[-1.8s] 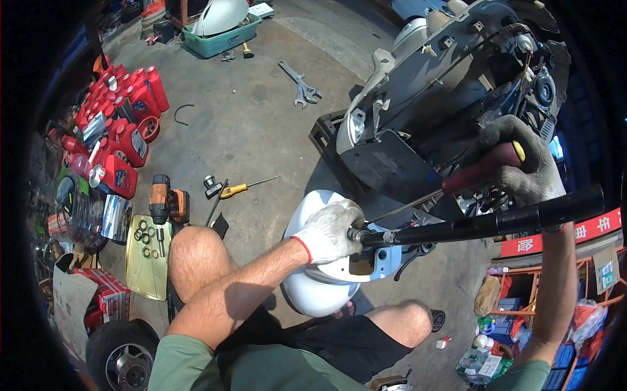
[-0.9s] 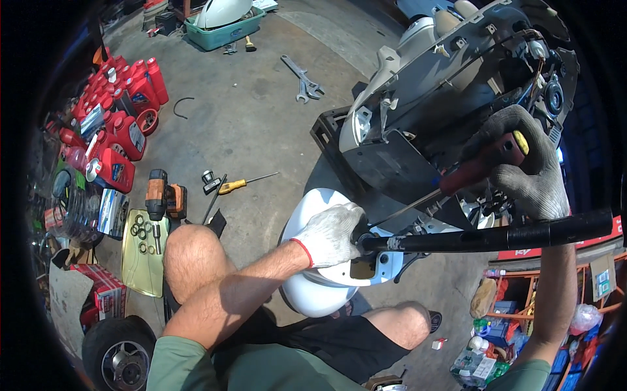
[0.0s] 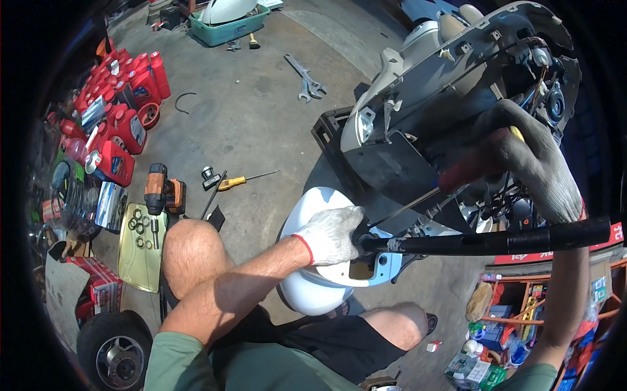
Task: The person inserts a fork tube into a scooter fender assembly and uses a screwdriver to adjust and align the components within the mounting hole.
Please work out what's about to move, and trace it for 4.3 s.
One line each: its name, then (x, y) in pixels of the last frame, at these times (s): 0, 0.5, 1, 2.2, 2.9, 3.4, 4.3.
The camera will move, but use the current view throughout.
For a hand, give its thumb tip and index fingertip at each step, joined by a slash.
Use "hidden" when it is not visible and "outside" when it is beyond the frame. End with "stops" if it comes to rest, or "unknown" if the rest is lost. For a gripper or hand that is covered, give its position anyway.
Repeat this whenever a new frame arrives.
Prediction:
long screwdriver with dark red handle: (451, 180) (456, 181) (461, 185) (462, 189) (460, 193) (457, 197) (462, 197)
right hand: (491, 140)/(481, 126) (491, 169)/(488, 127) (491, 177)/(489, 133) (494, 173)/(496, 135) (507, 192)/(499, 140) (494, 200)/(493, 143) (506, 178)/(501, 149)

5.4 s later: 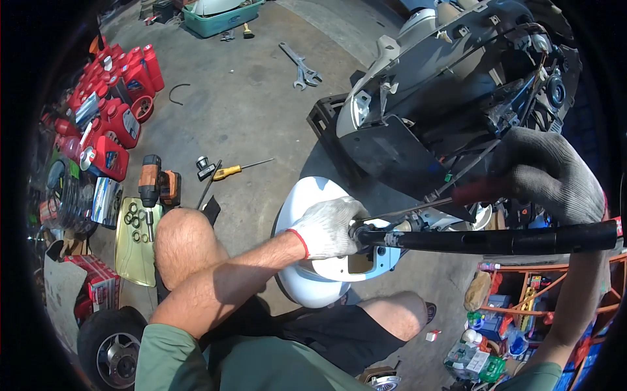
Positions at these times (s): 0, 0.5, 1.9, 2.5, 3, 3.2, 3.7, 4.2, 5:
long screwdriver with dark red handle: (462, 195) (456, 185) (484, 243) (471, 264) (484, 250) (485, 252) (484, 248) stops
black fork tube: (477, 241) (476, 239) (474, 220) (474, 217) stops
right hand: (504, 209)/(509, 180) (502, 189)/(497, 136) (529, 247)/(547, 205) (511, 293)/(522, 255) (524, 254)/(526, 228) (525, 250)/(524, 233) (522, 254)/(522, 231) (526, 251)/(523, 231) (523, 249)/(523, 233)

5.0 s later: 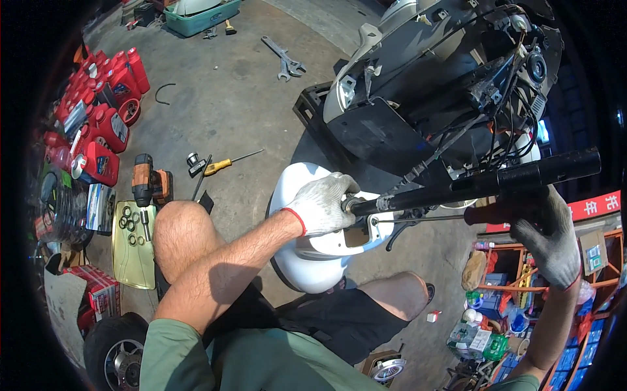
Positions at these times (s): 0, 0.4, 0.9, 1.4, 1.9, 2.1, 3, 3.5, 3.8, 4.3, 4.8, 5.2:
long screwdriver with dark red handle: (474, 215) (474, 218) (490, 232) (462, 234) (457, 233) (449, 230) (443, 231) (442, 228) (447, 230) (443, 225) stops
left hand: (349, 216)/(349, 190) (350, 215)/(349, 191) (355, 217)/(351, 189) (359, 217)/(351, 188) (361, 216)/(352, 188) (366, 213)/(355, 191) (368, 207)/(356, 192) (355, 174)/(352, 184) (351, 172)/(349, 186) (344, 184)/(342, 184) (339, 190)/(344, 180) (341, 190)/(345, 181)
right hand: (516, 214)/(514, 199) (511, 222)/(511, 193) (543, 228)/(539, 209) (508, 247)/(516, 214) (501, 255)/(509, 216) (496, 258)/(500, 224) (499, 251)/(497, 207) (498, 248)/(496, 203) (502, 243)/(499, 201) (508, 226)/(494, 196) (495, 240)/(495, 190) (493, 238)/(493, 187)

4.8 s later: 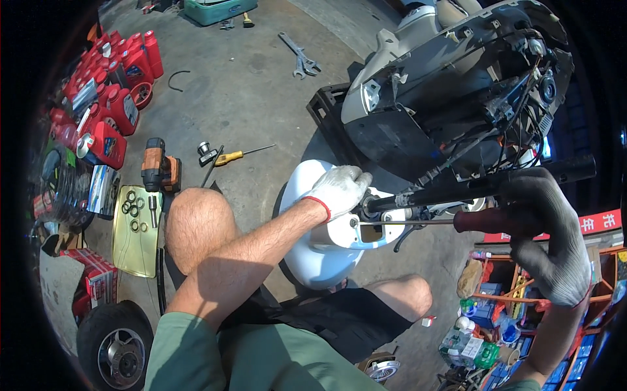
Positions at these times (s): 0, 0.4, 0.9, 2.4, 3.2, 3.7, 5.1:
long screwdriver with dark red handle: (463, 222) (462, 225) (457, 220) (462, 224) (524, 152) (537, 120) (547, 220)
black fork tube: (473, 189) (475, 187) (472, 186) (469, 174) (474, 191) (478, 193) (483, 253)
white scooter fender: (327, 232) (329, 232) (327, 232) (327, 230) (329, 232) (326, 234) (345, 233)
left hand: (355, 189)/(359, 180) (356, 190)/(360, 181) (355, 189)/(359, 181) (359, 179)/(354, 179) (355, 203)/(353, 196) (368, 215)/(362, 197) (389, 249)/(396, 234)
right hand: (507, 240)/(508, 197) (504, 238)/(506, 195) (501, 239)/(506, 186) (510, 245)/(508, 209) (570, 197)/(582, 151) (577, 153)/(580, 129) (575, 241)/(578, 222)

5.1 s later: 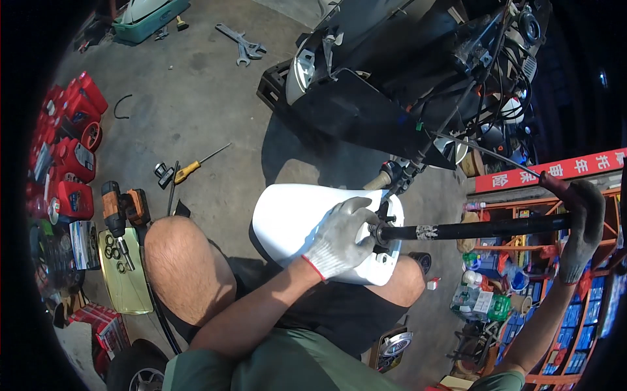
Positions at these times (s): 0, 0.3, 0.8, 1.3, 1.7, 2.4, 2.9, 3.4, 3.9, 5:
long screwdriver with dark red handle: (547, 181) (548, 178) (553, 215) (492, 266) (485, 261) (492, 238) (489, 239) (487, 235) (491, 232) (491, 229)
right hand: (581, 205)/(583, 183) (584, 205)/(585, 182) (585, 259)/(595, 229) (520, 290)/(534, 267) (517, 284)/(530, 259) (527, 255)/(527, 226) (525, 256)/(522, 239) (525, 256)/(521, 227) (526, 254)/(520, 226) (530, 245)/(532, 215)

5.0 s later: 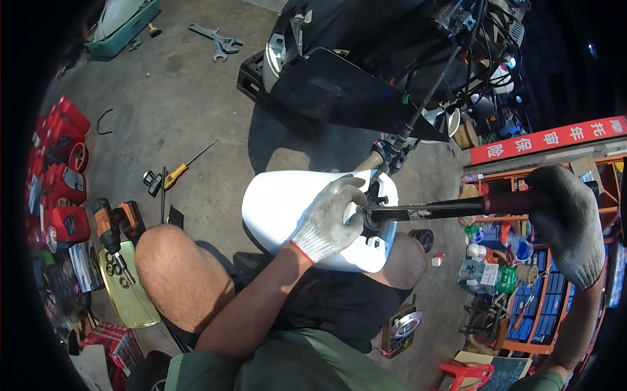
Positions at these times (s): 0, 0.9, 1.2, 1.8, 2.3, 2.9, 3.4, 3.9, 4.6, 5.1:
long screwdriver with dark red handle: (493, 204) (489, 223) (489, 232) (483, 253) (409, 313) (379, 337) (372, 331) (339, 319) (315, 313) (323, 318)
black fork tube: (467, 206) (474, 201) (471, 198) (474, 192) (474, 189) (471, 186) (477, 186) (469, 184) (453, 172) (453, 172)
white scooter fender: (302, 216) (303, 215) (303, 211) (314, 213) (315, 212) (317, 214) (317, 216) (323, 214) (331, 217) (333, 216)
right hand: (536, 219)/(536, 186) (530, 232)/(533, 213) (521, 255)/(533, 227) (506, 277)/(517, 246) (419, 332)/(405, 319) (379, 346)/(367, 332) (374, 338)/(363, 323) (335, 330)/(336, 314) (302, 313)/(304, 310) (310, 317)/(312, 314)

